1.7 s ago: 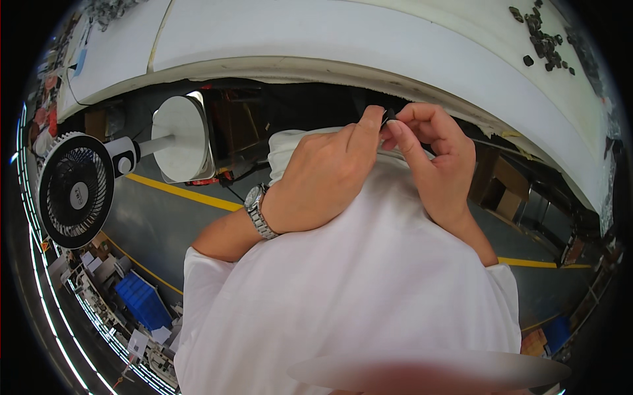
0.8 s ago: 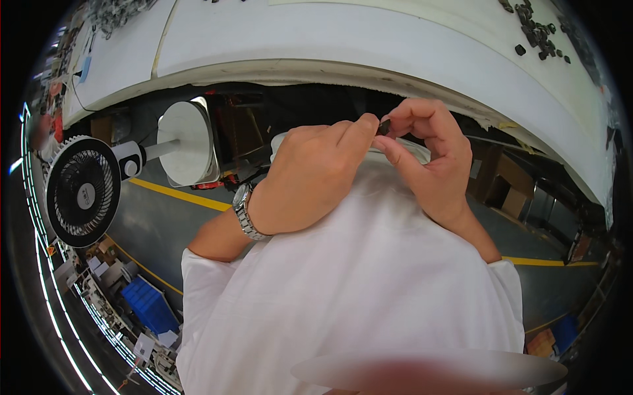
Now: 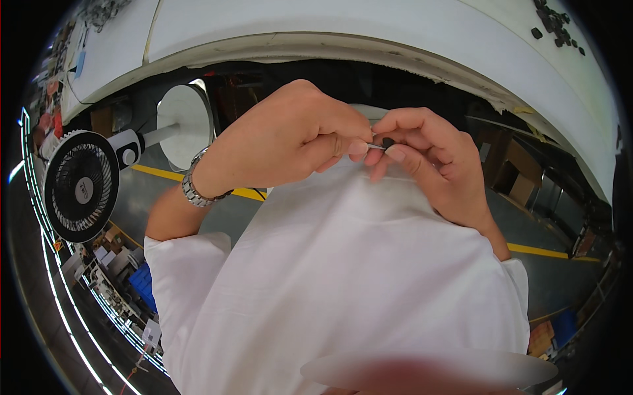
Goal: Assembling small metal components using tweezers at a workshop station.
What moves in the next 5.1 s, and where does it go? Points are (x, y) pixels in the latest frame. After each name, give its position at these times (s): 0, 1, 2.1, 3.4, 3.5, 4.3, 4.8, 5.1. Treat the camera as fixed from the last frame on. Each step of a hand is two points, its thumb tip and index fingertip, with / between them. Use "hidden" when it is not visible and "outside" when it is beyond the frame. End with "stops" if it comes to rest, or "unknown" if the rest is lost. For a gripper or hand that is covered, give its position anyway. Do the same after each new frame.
small dark metal component: (388, 143) (394, 111) (386, 124) (365, 118) (364, 119) (373, 124) (374, 121) (376, 115)
thin metal tool with yellow handle: (370, 145) hidden (279, 129) (357, 122) (356, 122) (367, 127) hidden hidden
left hand: (350, 145)/(352, 150) (359, 135)/(363, 126) (345, 135)/(361, 129) (361, 123)/(360, 127) (361, 126)/(358, 132) (369, 131)/(365, 134) (367, 128)/(367, 144) (370, 122)/(369, 130)
right hand: (393, 150)/(381, 128) (388, 128)/(387, 98) (392, 135)/(375, 107) (375, 119)/(369, 114) (376, 121)/(370, 116) (379, 123)/(372, 119) (383, 119)/(375, 119) (383, 111)/(377, 109)

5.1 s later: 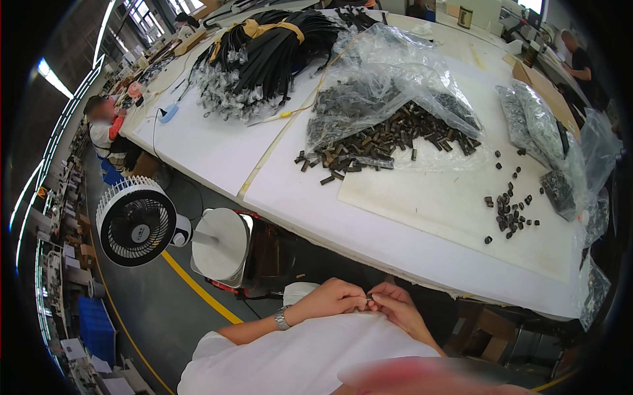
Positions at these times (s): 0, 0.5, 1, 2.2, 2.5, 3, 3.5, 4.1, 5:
left hand: (365, 302)/(363, 307) (367, 302)/(365, 301) (365, 301)/(363, 298) (363, 299)/(361, 298) (364, 300)/(363, 299) (365, 296)/(364, 294) (364, 296)/(361, 294) stops

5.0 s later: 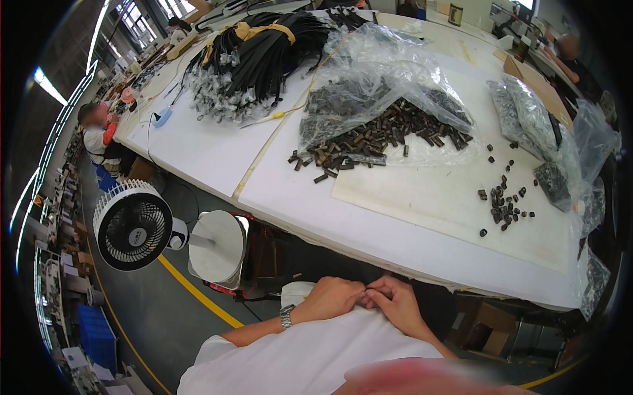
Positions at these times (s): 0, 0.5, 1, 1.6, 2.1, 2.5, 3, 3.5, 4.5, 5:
small dark metal component: (366, 287) (371, 295) (373, 294) (372, 291) (373, 287) (369, 280) (374, 282) (369, 286) (376, 302) (373, 299)
left hand: (361, 294)/(357, 295) (366, 299)/(366, 299) (368, 297)/(370, 306) (357, 296)/(363, 284) (361, 293)/(367, 283) (355, 289)/(359, 282) (361, 289)/(366, 283) (353, 296)/(358, 291) (372, 305)/(366, 317) (367, 296)/(364, 310)
right hand: (371, 292)/(370, 290) (375, 293)/(372, 293) (378, 294)/(376, 292) (376, 295)/(374, 290) (375, 291)/(379, 288) (372, 286)/(375, 279) (379, 287)/(380, 278) (377, 290)/(373, 284) (381, 300)/(378, 299) (374, 301)/(376, 297)

